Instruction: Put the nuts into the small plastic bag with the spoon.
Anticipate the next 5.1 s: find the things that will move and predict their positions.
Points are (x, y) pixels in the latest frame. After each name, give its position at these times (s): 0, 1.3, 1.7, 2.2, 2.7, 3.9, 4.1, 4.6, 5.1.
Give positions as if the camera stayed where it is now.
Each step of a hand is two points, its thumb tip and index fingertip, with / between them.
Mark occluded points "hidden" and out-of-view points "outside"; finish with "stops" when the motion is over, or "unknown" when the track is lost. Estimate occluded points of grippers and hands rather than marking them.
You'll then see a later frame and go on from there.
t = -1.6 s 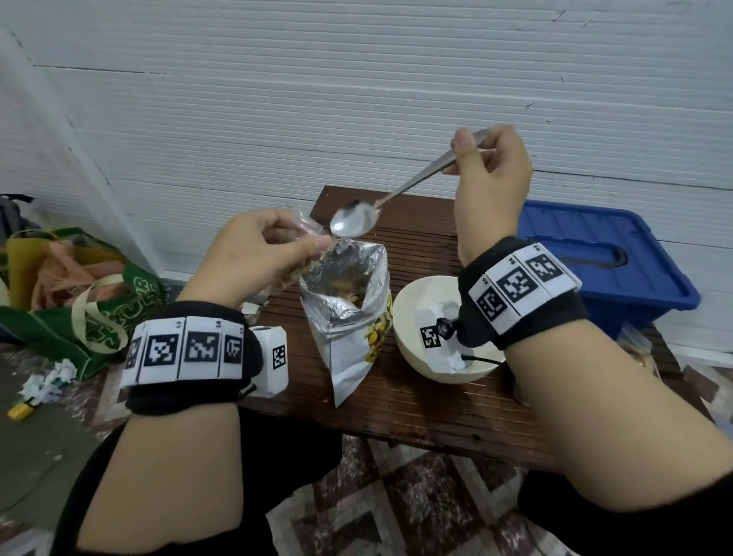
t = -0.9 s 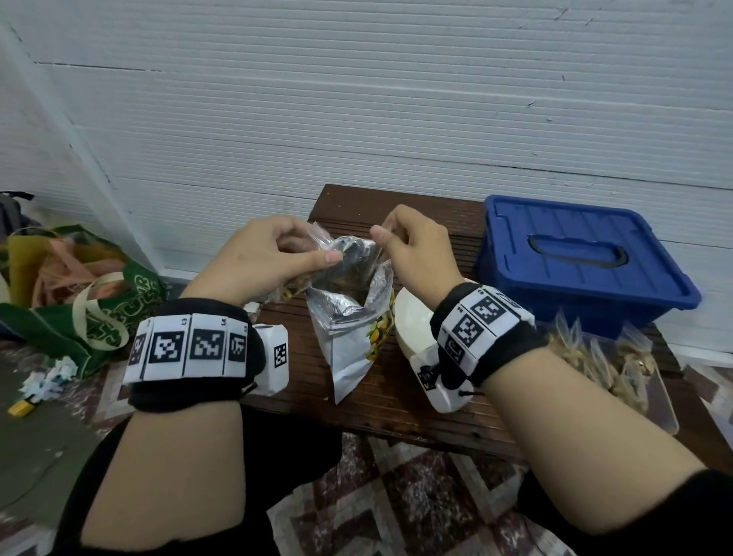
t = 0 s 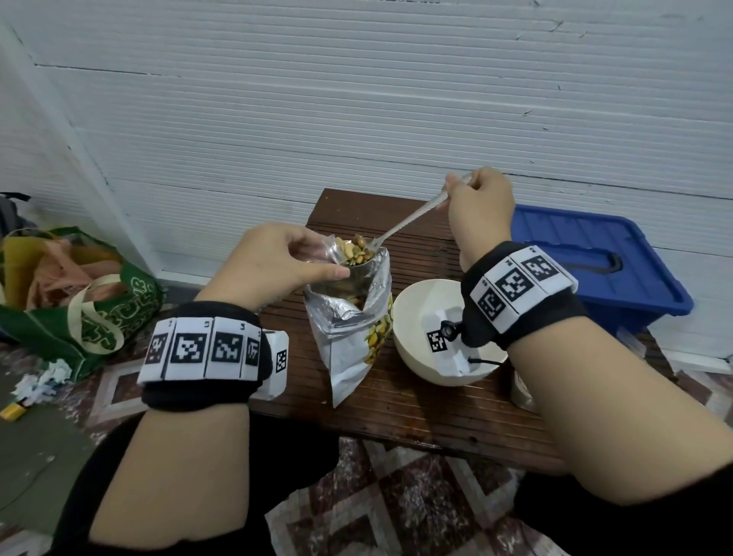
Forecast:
metal spoon: (404, 222) (409, 193) (370, 264) (387, 261) (405, 235) (405, 163) (407, 203) (381, 254) (381, 254)
small clear plastic bag: (321, 254) (296, 258) (300, 262) (297, 264) (298, 256) (297, 254) (294, 253) (330, 238) (523, 268)
left hand: (350, 273)/(333, 247) (338, 237)/(330, 233) (345, 244)/(336, 240) (343, 248)/(334, 247) (341, 257)/(331, 241) (344, 232)/(325, 230) (340, 223)/(323, 226) (361, 213)/(362, 206) (499, 280)/(487, 225)
right hand: (452, 176)/(451, 187) (470, 138)/(472, 161) (363, 240)/(373, 251) (419, 222)/(421, 239) (458, 197)/(463, 213) (472, 106)/(473, 128) (468, 149)/(469, 174) (394, 214)/(398, 240) (492, 243)/(489, 266)

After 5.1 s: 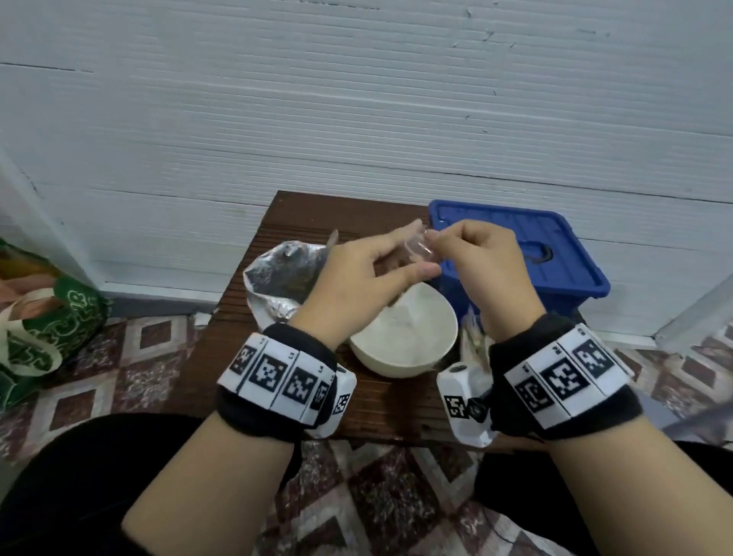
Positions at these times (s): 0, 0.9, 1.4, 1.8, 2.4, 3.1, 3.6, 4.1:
small clear plastic bag: (415, 252) (551, 339) (529, 356) (525, 351) (525, 351) hidden hidden hidden
small clear plastic bag: hidden hidden hidden hidden (398, 333) (405, 318) (417, 307) (414, 303)
left hand: (435, 271)/(424, 220) (493, 341)/(476, 300) (441, 301)/(435, 283) (402, 293)/(400, 279) (381, 256)/(396, 271) (404, 294)/(392, 276) (441, 339)/(429, 271) (438, 323)/(430, 288)
right hand: (430, 238)/(428, 259) (501, 300)/(510, 317) (503, 333)/(516, 349) (480, 299)/(498, 302) (392, 361)/(394, 326) (410, 326)/(410, 305) (427, 316)/(437, 286) (432, 305)/(440, 285)

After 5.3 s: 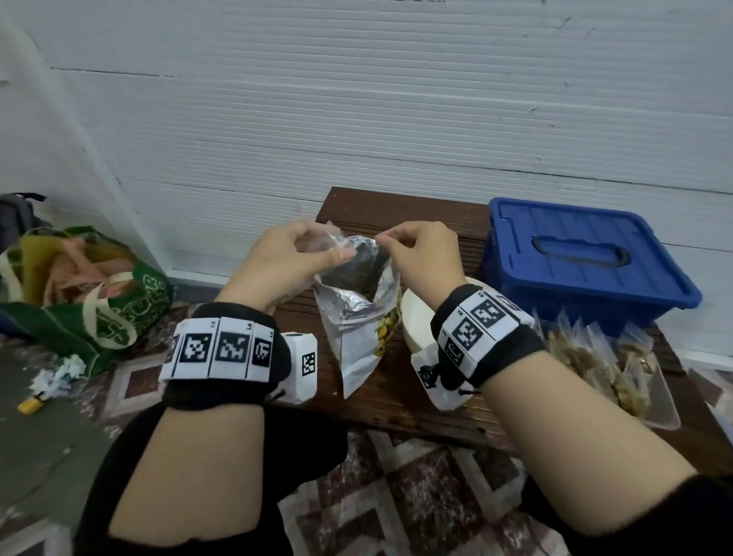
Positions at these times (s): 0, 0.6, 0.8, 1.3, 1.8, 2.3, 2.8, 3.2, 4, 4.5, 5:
metal spoon: (383, 258) (377, 278) (379, 276) (401, 256) (415, 228) (388, 216) (393, 185) (413, 160) (376, 269) (405, 252) (414, 219)
small clear plastic bag: (322, 244) (328, 250) (329, 248) (314, 242) (325, 254) (339, 253) (334, 235) (321, 243) (326, 257) (317, 255) (328, 255)
left hand: (357, 256)/(344, 240) (363, 263)/(348, 237) (362, 265)/(349, 240) (351, 258)/(337, 232) (355, 283)/(344, 236) (377, 278)/(365, 245) (369, 250)/(345, 216) (347, 242)/(326, 213) (355, 264)/(342, 229) (343, 256)/(333, 219) (353, 276)/(341, 232)
right hand: (379, 237)/(375, 247) (372, 256)/(375, 271) (375, 256)/(378, 271) (435, 211)/(417, 231) (470, 178)/(447, 196) (425, 161)/(407, 185) (434, 124)/(414, 144) (485, 102)/(458, 119) (373, 248)/(368, 264) (447, 203)/(428, 226) (470, 165)/(448, 183)

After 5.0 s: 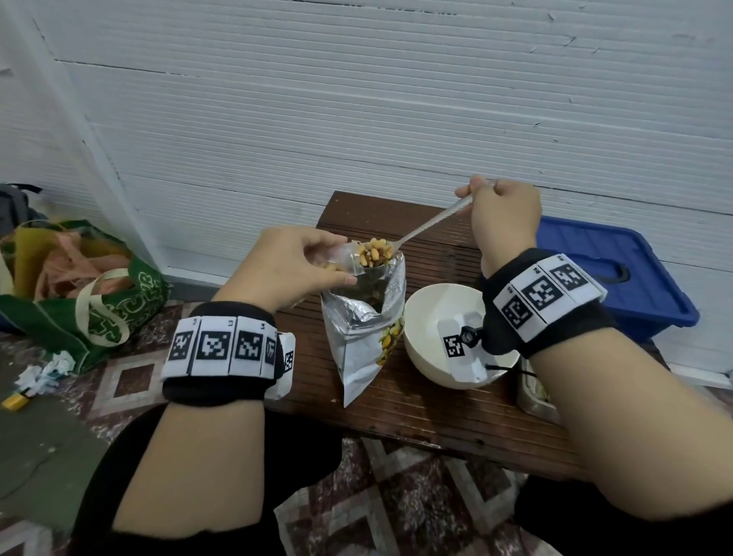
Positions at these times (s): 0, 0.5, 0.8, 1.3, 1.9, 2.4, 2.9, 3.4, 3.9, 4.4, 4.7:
metal spoon: (421, 228) (404, 224) (409, 194) (396, 249) (391, 266) (422, 245) (413, 227) (405, 230) (418, 190) (402, 258) (394, 259)
small clear plastic bag: (334, 261) (353, 257) (350, 242) (329, 260) (328, 264) (319, 260) (342, 261) (351, 259) (344, 242) (338, 247) (369, 247)
left hand: (359, 283)/(348, 239) (387, 279)/(375, 247) (373, 253)/(351, 232) (358, 253)/(347, 236) (362, 258)/(352, 237) (352, 271)/(344, 238) (366, 286)/(358, 254) (382, 279)/(367, 249) (369, 255)/(345, 237) (368, 243)/(354, 216) (395, 240)/(387, 211)
right hand: (480, 178)/(458, 195) (445, 171)/(424, 193) (460, 137)/(438, 156) (413, 199)/(399, 215) (402, 235)/(390, 258) (477, 194)/(454, 210) (462, 171)/(439, 193) (451, 182)/(428, 203) (476, 125)/(452, 146) (425, 213)/(413, 232) (400, 234)/(398, 246)

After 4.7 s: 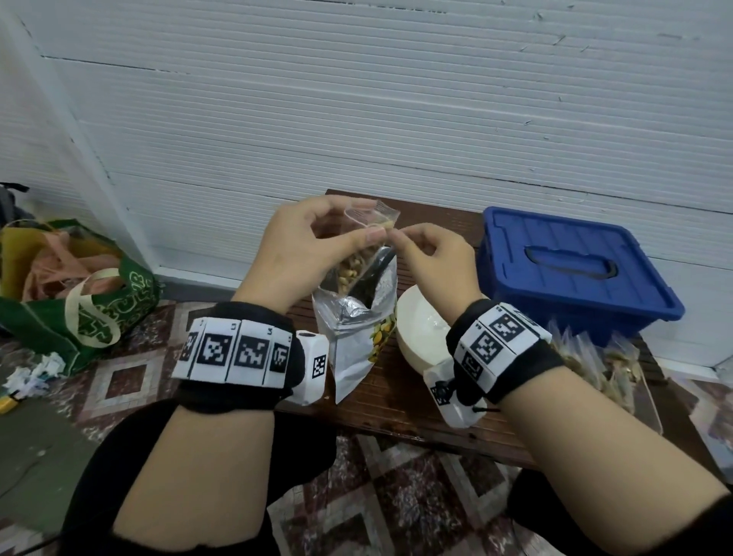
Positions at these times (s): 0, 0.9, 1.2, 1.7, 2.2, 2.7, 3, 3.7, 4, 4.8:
small clear plastic bag: (360, 243) (569, 334) (559, 344) (598, 341) (616, 381) (605, 387) (605, 387) hidden hidden hidden
small clear plastic bag: hidden hidden hidden hidden hidden hidden hidden (463, 352) (470, 346) (491, 282)
left hand: (386, 236)/(378, 208) (557, 367)/(546, 297) (547, 371)/(538, 320) (544, 355)/(523, 314) (508, 337)/(503, 312) (488, 326)/(484, 307) (461, 335)/(454, 305) (461, 363)/(462, 360) (491, 334)/(484, 337) (485, 284)/(480, 281)
right hand: (391, 231)/(390, 243) (579, 296)/(574, 329) (573, 302)/(559, 331) (608, 312)/(606, 331) (614, 348)/(618, 367) (671, 317)/(618, 346) (627, 304)/(590, 315) (597, 304)/(559, 315) (575, 307)/(550, 313) (519, 320)/(511, 335)

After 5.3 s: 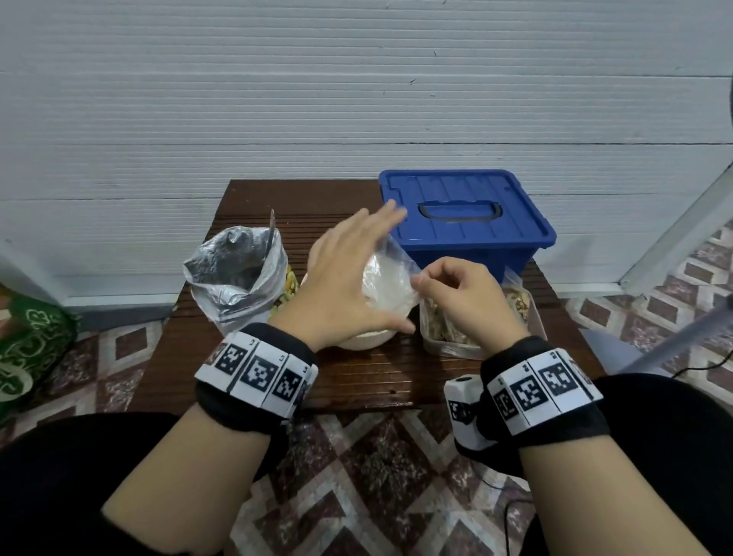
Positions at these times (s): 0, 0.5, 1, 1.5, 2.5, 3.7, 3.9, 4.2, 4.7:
metal spoon: (270, 234) (270, 234) (270, 234) (270, 234) (259, 243) (292, 210) (281, 207) (255, 201) (262, 189)
small clear plastic bag: (388, 279) (387, 291) (389, 287) (358, 252) (185, 248) (172, 255) (192, 251) (214, 244) (165, 242)
left hand: (419, 330)/(407, 213) (413, 320)/(407, 266) (423, 323)/(408, 260) (400, 273)/(376, 237) (231, 262)/(217, 240) (215, 275)/(197, 239) (234, 273)/(217, 238) (257, 258)/(236, 235) (207, 248)/(192, 243)
right hand: (413, 279)/(417, 292) (412, 275)/(410, 292) (410, 271)/(406, 289) (417, 248)/(402, 262) (238, 215)/(260, 235) (338, 151)/(318, 181) (319, 145)/(300, 177) (276, 133)/(263, 171) (288, 122)/(275, 151)

